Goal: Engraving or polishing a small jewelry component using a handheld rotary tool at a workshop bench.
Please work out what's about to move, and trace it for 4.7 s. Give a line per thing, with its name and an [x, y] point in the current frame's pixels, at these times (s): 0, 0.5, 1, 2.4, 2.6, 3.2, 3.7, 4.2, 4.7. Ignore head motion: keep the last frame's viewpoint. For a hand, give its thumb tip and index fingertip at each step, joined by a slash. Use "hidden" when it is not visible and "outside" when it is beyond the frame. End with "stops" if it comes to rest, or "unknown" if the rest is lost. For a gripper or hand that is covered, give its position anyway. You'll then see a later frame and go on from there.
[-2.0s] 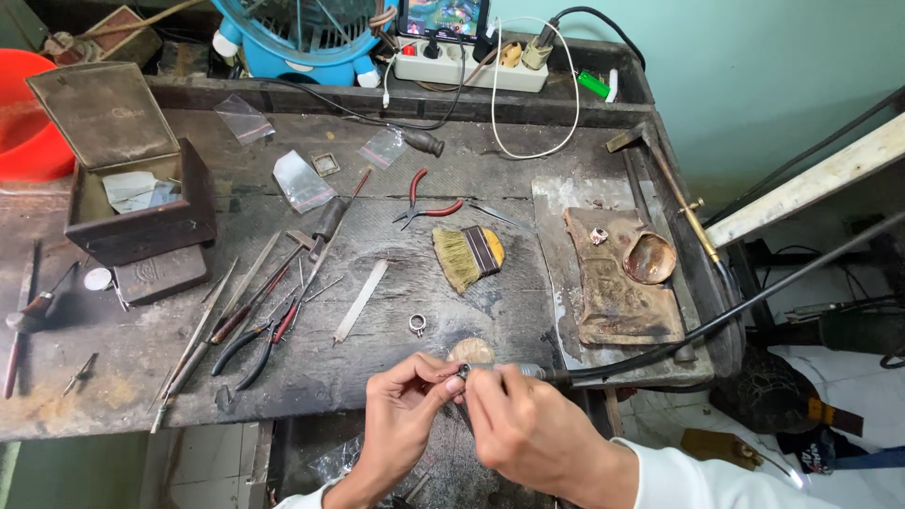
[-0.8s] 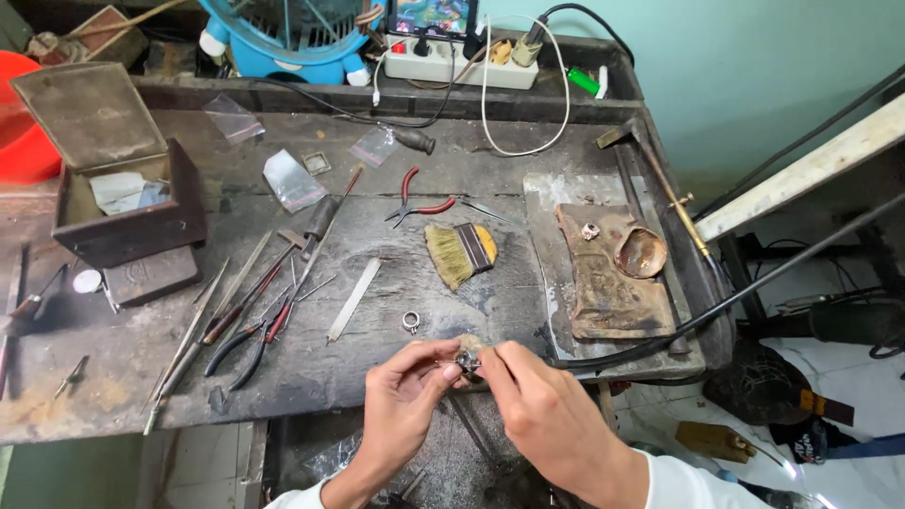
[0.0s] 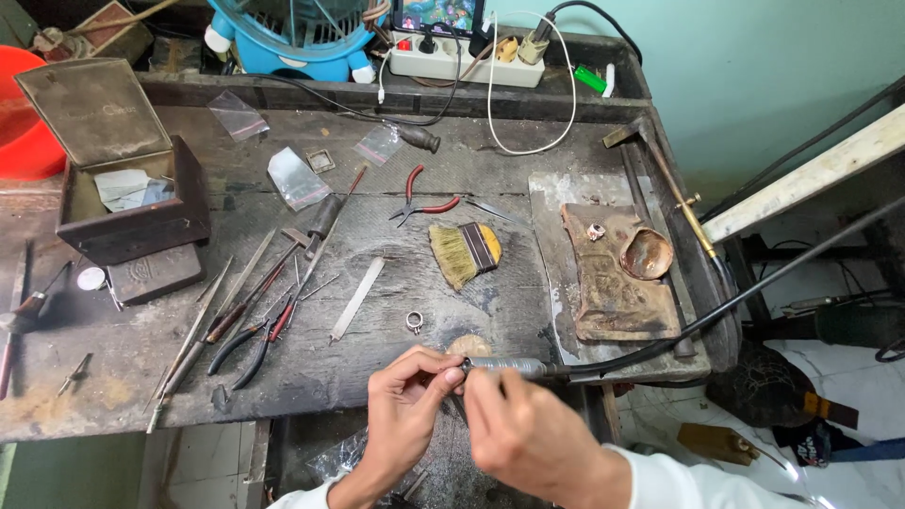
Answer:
silver rotary tool handpiece: [515, 368] [509, 360] [528, 360] [568, 324] [558, 332] [543, 342] stops
flat whitish sharpening stick: [358, 298] [358, 298] [358, 298] [362, 290] [388, 287] [465, 328] [371, 295] [365, 279] [365, 279]
left hand: [460, 371]/[459, 376] [453, 362]/[454, 368] [456, 361]/[453, 370] [371, 316]/[344, 286] [388, 308]/[382, 291] [451, 351]/[456, 337] [371, 314]/[355, 289] [416, 330]/[409, 316] [409, 326]/[409, 313]
right hand: [475, 395]/[473, 378] [483, 383]/[475, 387] [476, 369]/[478, 368] [561, 325]/[587, 313] [553, 332]/[574, 322] [536, 346]/[558, 330] [544, 341]/[567, 325] [540, 343]/[563, 328] [537, 344]/[560, 328]

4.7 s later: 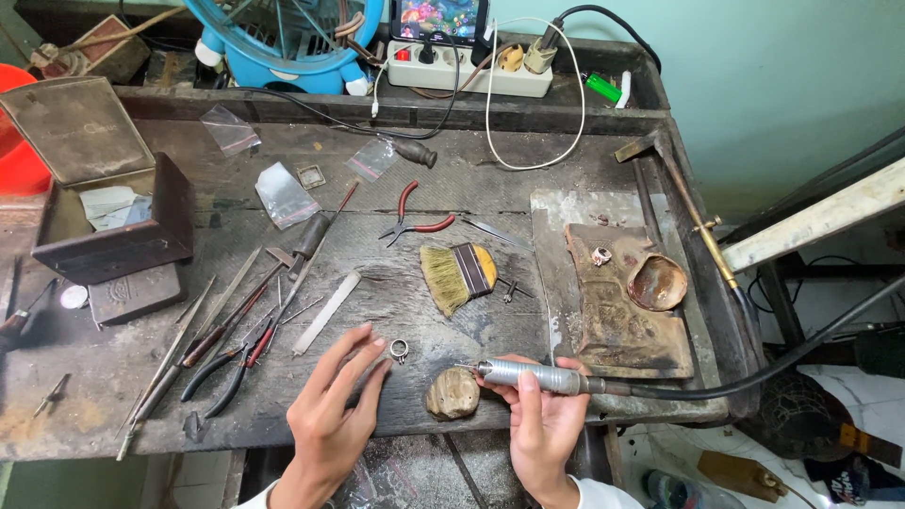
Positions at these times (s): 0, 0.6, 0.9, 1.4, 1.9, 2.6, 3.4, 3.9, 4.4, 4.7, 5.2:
left hand: [384, 359]/[383, 347] [388, 360]/[379, 346] [391, 363]/[379, 349] [385, 357]/[377, 340] [387, 358]/[373, 344] [385, 356]/[373, 341] [376, 353]/[374, 343] [385, 357]/[370, 345] [385, 359]/[373, 346] [365, 352]/[374, 341] [386, 356]/[375, 345]

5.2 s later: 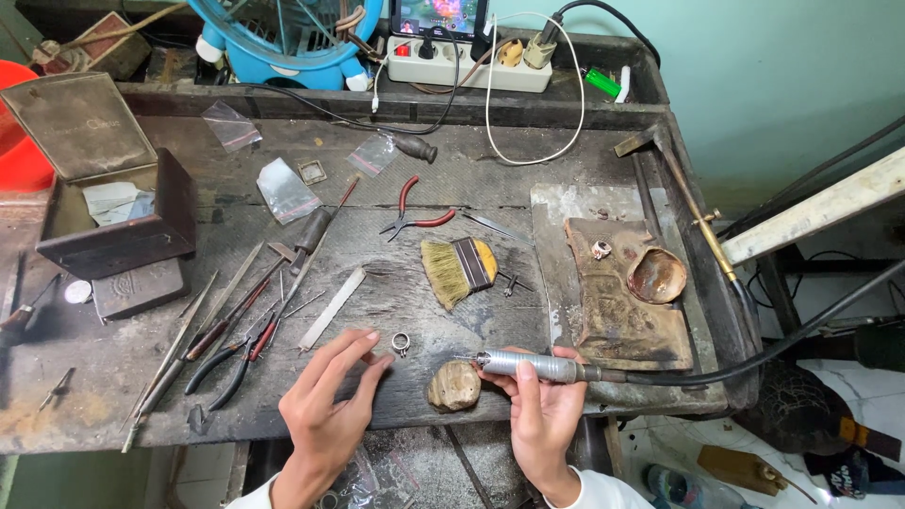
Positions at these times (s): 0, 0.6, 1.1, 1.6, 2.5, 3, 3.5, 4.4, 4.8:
silver rotary tool handpiece: [533, 366] [533, 366] [533, 366] [533, 366] [533, 368] [534, 369] [543, 368] [540, 337] [539, 356]
silver ring: [400, 342] [400, 342] [400, 342] [400, 342] [400, 342] [400, 342] [419, 349] [449, 360] [451, 360]
left hand: [387, 352]/[376, 341] [387, 353]/[376, 341] [378, 348]/[374, 337] [364, 349]/[374, 338] [398, 365]/[380, 345] [387, 358]/[377, 341] [416, 379]/[420, 342] [448, 372]/[457, 353] [444, 366]/[455, 356]
right hand: [526, 371]/[551, 352] [527, 371]/[551, 352] [526, 371]/[550, 353] [526, 370]/[552, 352] [526, 371]/[552, 352] [528, 373]/[552, 354] [540, 368]/[558, 358] [530, 329]/[559, 317] [530, 358]/[557, 341]

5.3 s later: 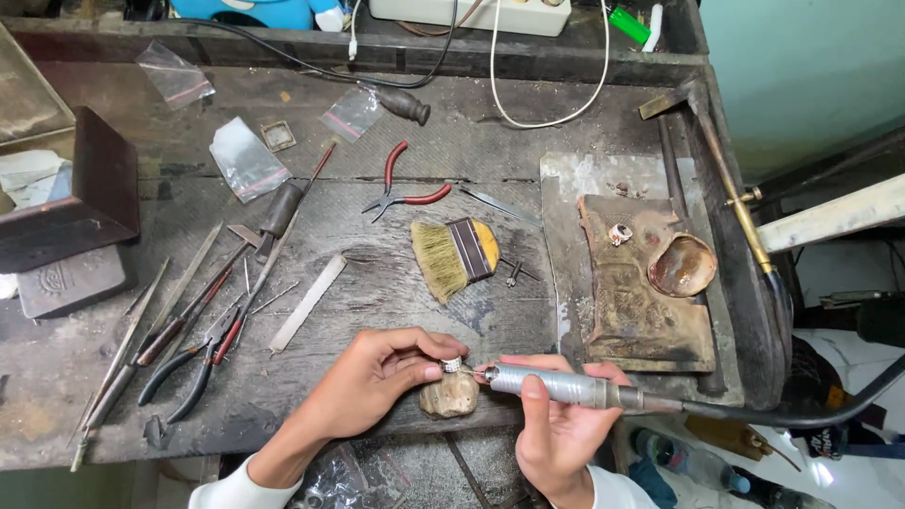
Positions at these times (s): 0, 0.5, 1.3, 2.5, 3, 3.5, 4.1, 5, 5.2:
silver rotary tool handpiece: [552, 385] [548, 354] [549, 370] [547, 369] [544, 371] [547, 374] [545, 370] [552, 382] [547, 375]
left hand: [442, 370]/[451, 366] [443, 376]/[440, 375] [437, 381]/[450, 358] [441, 377]/[445, 372] stops
right hand: [534, 381]/[577, 375] [531, 346]/[568, 334] [568, 328]/[539, 366] [526, 332]/[529, 364] [519, 330]/[519, 368] [520, 331]/[521, 370] [516, 331]/[516, 366] [530, 348]/[533, 375] [522, 335]/[522, 371]

